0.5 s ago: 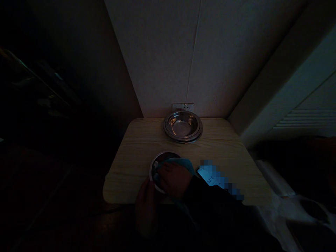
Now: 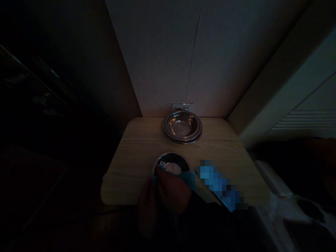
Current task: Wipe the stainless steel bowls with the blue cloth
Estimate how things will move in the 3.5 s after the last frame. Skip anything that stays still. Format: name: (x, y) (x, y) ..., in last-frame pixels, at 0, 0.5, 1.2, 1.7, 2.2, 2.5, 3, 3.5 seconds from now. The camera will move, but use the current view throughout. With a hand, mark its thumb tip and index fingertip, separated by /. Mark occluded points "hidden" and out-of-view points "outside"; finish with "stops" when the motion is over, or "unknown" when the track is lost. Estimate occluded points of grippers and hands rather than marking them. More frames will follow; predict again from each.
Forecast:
blue cloth: (178, 179) (185, 170) (175, 162) (189, 167) (180, 181) (185, 184) (197, 188) (185, 191)
right hand: (159, 181)/(155, 172) (176, 189)/(174, 182) (157, 181)/(150, 171) (179, 182)/(173, 171) (160, 198)/(154, 191) (187, 190)/(179, 181) (207, 207)/(208, 191) (186, 206)/(187, 186)

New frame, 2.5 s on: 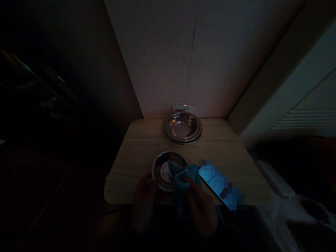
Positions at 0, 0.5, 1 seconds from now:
blue cloth: (185, 183) (197, 187) (184, 190)
left hand: (157, 177)/(153, 172) (159, 183)/(157, 174) (164, 184)/(164, 176)
right hand: (186, 189)/(179, 181) (207, 205)/(208, 190) (185, 204)/(187, 185)

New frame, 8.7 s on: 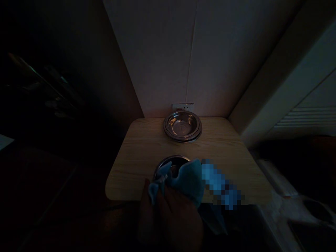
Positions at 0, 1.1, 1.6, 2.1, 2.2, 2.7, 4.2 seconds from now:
small stainless steel bowl: (172, 175) hidden hidden hidden (168, 201) (169, 212) (167, 217)
blue cloth: (181, 181) (175, 181) (178, 187) (180, 194) (182, 203) (186, 212) (180, 211)
right hand: (160, 202)/(155, 189) (158, 207)/(152, 190) (185, 175)/(178, 160) (175, 175)/(168, 165) (180, 175)/(173, 166) (181, 184)/(174, 177) (174, 185)/(172, 183)

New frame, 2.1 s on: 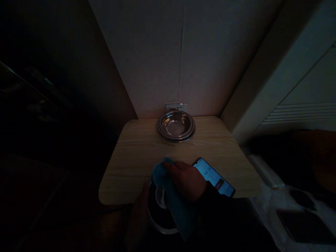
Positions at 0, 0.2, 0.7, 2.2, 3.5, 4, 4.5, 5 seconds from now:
small stainless steel bowl: hidden (163, 202) (165, 213) (162, 218) (161, 176) (159, 176) (157, 178) (159, 181)
blue cloth: (175, 194) (177, 203) (181, 211) (175, 211) (172, 181) (169, 179) (168, 181) (169, 183)
right hand: (169, 175)/(162, 166) (174, 176)/(167, 167) (175, 184)/(168, 178) (168, 185)/(167, 184) (168, 156)/(166, 156) (163, 156)/(162, 152) (159, 158)/(159, 156) (161, 159)/(162, 158)

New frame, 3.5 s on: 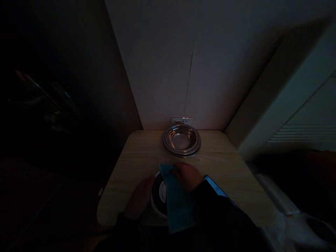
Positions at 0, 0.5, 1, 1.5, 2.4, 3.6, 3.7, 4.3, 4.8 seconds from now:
small stainless steel bowl: (166, 194) (164, 193) (162, 196) (163, 199) (166, 202) (164, 201) (164, 200) (163, 202) (162, 203)
blue cloth: (177, 200) (174, 197) (173, 199) (174, 202) (176, 204) (175, 204) stops
left hand: (154, 174)/(160, 178) (161, 169)/(162, 168) (160, 170)/(160, 171) (163, 172)/(162, 174) (169, 173)/(168, 174) (164, 172)/(165, 176) (164, 172)/(165, 175) (163, 171)/(164, 174) (159, 174)/(160, 178)
right hand: (173, 171)/(171, 170) (168, 171)/(167, 165) (164, 172)/(163, 170) (166, 174)/(167, 172) (170, 172)/(170, 172) (171, 173)/(172, 174) (171, 173)/(172, 175) (171, 173)/(173, 175) (168, 174)/(169, 175)

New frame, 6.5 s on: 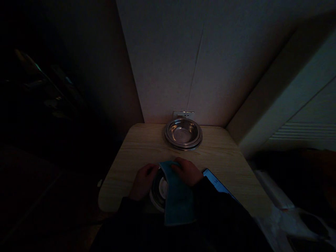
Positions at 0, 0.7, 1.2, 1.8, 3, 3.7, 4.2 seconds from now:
blue cloth: (178, 194) (178, 193) (175, 195) (173, 198) (174, 198) (168, 196) (166, 191)
left hand: (159, 165)/(161, 169) (157, 166)/(158, 169) (160, 166)/(164, 166) (161, 167)/(164, 167) (161, 166)/(164, 167) (157, 166)/(160, 168) (152, 166)/(156, 168)
right hand: (172, 165)/(172, 165) (173, 165)/(173, 166) (167, 168)/(166, 167) (164, 170)/(162, 169) (166, 170)/(165, 167) (163, 171)/(164, 163) (169, 173)/(165, 169)

